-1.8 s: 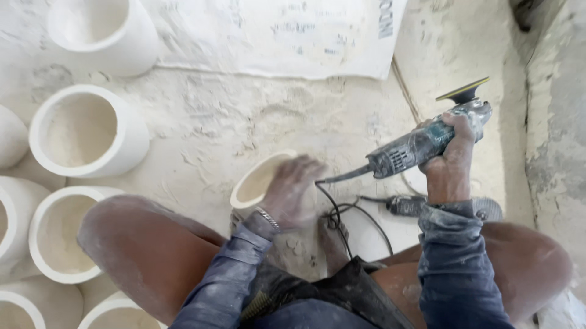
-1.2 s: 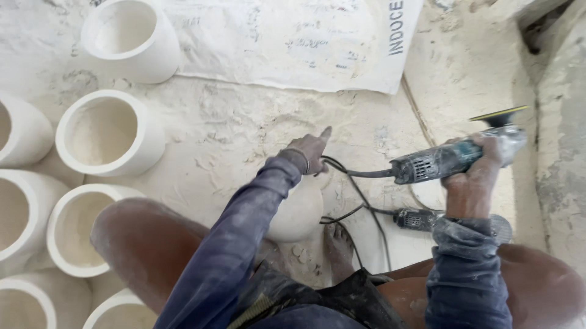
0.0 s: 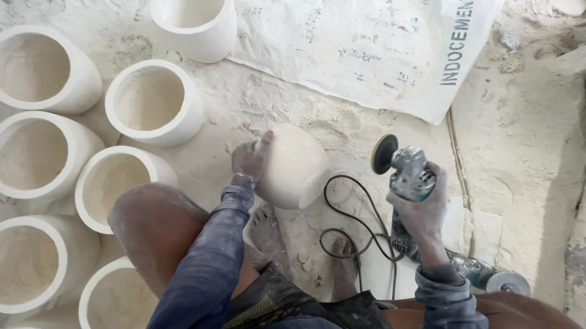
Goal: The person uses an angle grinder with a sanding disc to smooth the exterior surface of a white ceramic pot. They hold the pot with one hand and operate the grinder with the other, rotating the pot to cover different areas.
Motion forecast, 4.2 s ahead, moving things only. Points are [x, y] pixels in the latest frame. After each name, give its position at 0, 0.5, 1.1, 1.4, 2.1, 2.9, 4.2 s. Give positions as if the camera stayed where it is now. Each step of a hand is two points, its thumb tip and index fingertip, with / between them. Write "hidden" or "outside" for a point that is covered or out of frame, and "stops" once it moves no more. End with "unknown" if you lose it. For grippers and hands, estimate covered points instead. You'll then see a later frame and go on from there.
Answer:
angle grinder with yellow-edged sanding disc: [409, 194] [344, 216] [359, 199] [334, 216] [360, 200] [359, 195] [368, 206]
left hand: [271, 133]/[266, 153] [266, 135]/[263, 156] [255, 140]/[253, 163] [253, 140]/[241, 164] [261, 138]/[262, 156] [274, 128]/[253, 148] [263, 149]/[259, 166]
right hand: [386, 197]/[424, 163] [331, 232]/[325, 189] [335, 199]/[354, 165] [313, 222]/[320, 186] [336, 204]/[354, 169] [341, 201]/[361, 170] [347, 206]/[362, 179]

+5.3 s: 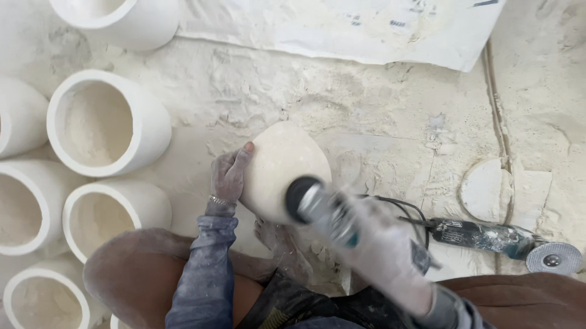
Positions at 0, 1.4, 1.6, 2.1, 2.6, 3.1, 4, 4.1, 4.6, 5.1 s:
white ceramic pot: [282, 169] [263, 177] [262, 174] [262, 177] [264, 173] [266, 169] [282, 162] [287, 158] [288, 163] [284, 167]
angle grinder with yellow-edged sanding disc: [348, 227] [357, 204] [333, 231] [361, 205] [352, 206] [333, 233] [389, 190] [393, 193] [353, 227] [378, 200]
left hand: [246, 145]/[246, 169] [212, 162]/[219, 176] [209, 163]/[217, 177] [212, 163]/[221, 177] [219, 153]/[211, 179] [218, 159]/[209, 186] [245, 130]/[248, 143] [248, 131]/[251, 157] [261, 129]/[241, 161] [259, 135]/[246, 163]
right hand: [338, 234]/[335, 196] [336, 212]/[346, 169] [313, 242]/[309, 198] [338, 207]/[351, 168] [330, 208]/[350, 173] [317, 258]/[311, 197] [364, 196]/[393, 157] [362, 200]/[397, 159] [349, 241]/[349, 203] [361, 202]/[388, 164]

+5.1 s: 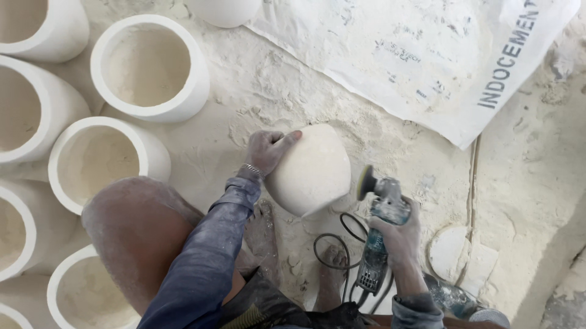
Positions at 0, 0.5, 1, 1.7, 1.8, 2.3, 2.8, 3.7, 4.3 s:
white ceramic pot: [309, 170] [321, 175] [321, 173] [316, 171] [315, 173] [323, 179] [327, 178] [325, 178] [320, 180]
angle grinder with yellow-edged sanding disc: [383, 225] [397, 235] [366, 242] [373, 231] [389, 228] [379, 244] [388, 237] [377, 238] [394, 224]
left hand: [299, 134]/[276, 154] [315, 141]/[282, 163] [321, 141]/[287, 159] [265, 126]/[280, 159] [263, 127]/[277, 159] [266, 130]/[291, 160] [281, 127]/[298, 161] [277, 129]/[291, 163] [268, 133]/[283, 163]
right hand: [370, 221]/[399, 197] [375, 238]/[415, 213] [352, 237]/[372, 217] [357, 227]/[378, 209] [368, 230]/[402, 200] [365, 237]/[394, 225] [364, 242]/[401, 214] [357, 242]/[386, 215] [372, 224]/[397, 195]

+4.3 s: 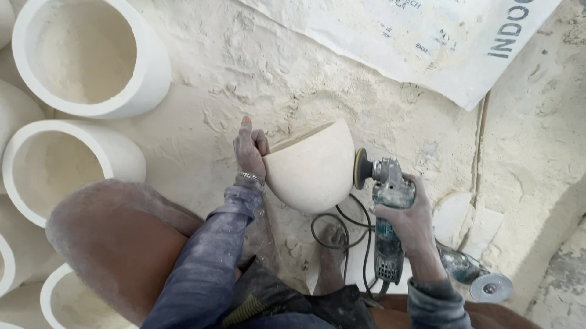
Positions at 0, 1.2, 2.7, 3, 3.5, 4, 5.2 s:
white ceramic pot: [309, 165] [310, 165] [330, 162] [339, 155] [335, 161] [343, 159] [343, 160]
angle grinder with yellow-edged sanding disc: [391, 210] [380, 215] [415, 201] [369, 224] [412, 206] [424, 213] [427, 196]
left hand: [245, 120]/[266, 150] [248, 121]/[264, 151] [274, 120]/[288, 147] [280, 120]/[295, 148] [281, 116]/[290, 144] [290, 121]/[298, 142] [301, 123]/[301, 146]
right hand: [368, 212]/[394, 177] [366, 214]/[388, 191] [393, 204]/[427, 169] [362, 231]/[365, 197] [386, 214]/[423, 181] [404, 215]/[442, 186] [401, 201]/[437, 161]

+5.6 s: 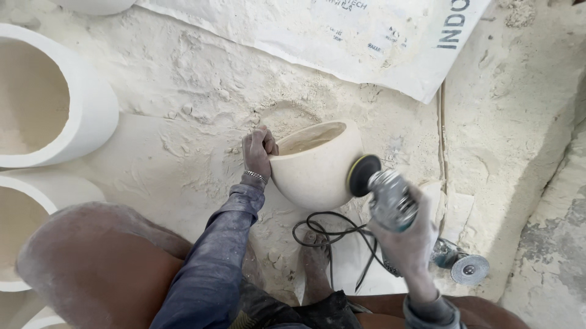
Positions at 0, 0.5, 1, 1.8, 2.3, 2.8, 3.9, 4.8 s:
white ceramic pot: [315, 164] [313, 163] [315, 160] [326, 158] [326, 158] [309, 181] [266, 180] [256, 192]
angle grinder with yellow-edged sanding disc: [394, 210] [394, 210] [360, 233] [370, 229] [364, 224] [435, 225] [350, 233] [346, 222]
left hand: [264, 127]/[265, 147] [261, 122]/[261, 140] [261, 121]/[260, 137] [273, 123]/[276, 144] [274, 131]/[275, 151] [255, 135]/[270, 162] [206, 167]/[220, 184] [198, 189]/[206, 207]
right hand: [373, 214]/[410, 185] [374, 216]/[408, 188] [347, 227]/[374, 212] [360, 217]/[380, 206] [346, 225]/[372, 196] [420, 219]/[464, 198] [331, 243]/[357, 210] [329, 236]/[344, 195]

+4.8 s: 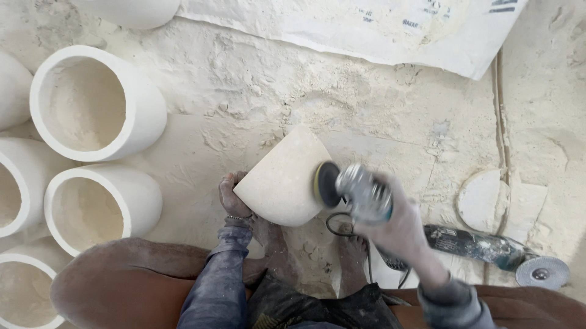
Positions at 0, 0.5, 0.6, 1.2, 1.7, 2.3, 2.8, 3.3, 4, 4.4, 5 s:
angle grinder with yellow-edged sanding disc: [374, 206] [378, 206] [380, 202] [371, 202] [352, 226] [379, 192] [367, 199] [345, 222] [339, 236] [373, 185] [365, 178]
left hand: [229, 175]/[238, 192] [230, 177]/[243, 195] [231, 177]/[243, 195] [232, 182]/[245, 198] [232, 181]/[242, 197] [227, 179]/[241, 194] [231, 180]/[242, 194] [233, 178]/[244, 195] [236, 177]/[247, 190] [240, 178]/[251, 193] [233, 178]/[240, 194]
right hand: [356, 220]/[370, 178] [356, 218]/[370, 172] [355, 207]/[367, 166] [348, 223]/[363, 171] [344, 230]/[341, 197] [358, 193]/[367, 153] [350, 217]/[367, 171] [340, 225]/[339, 193] [327, 252]/[320, 207] [348, 199]/[369, 149] [347, 195]/[359, 142]

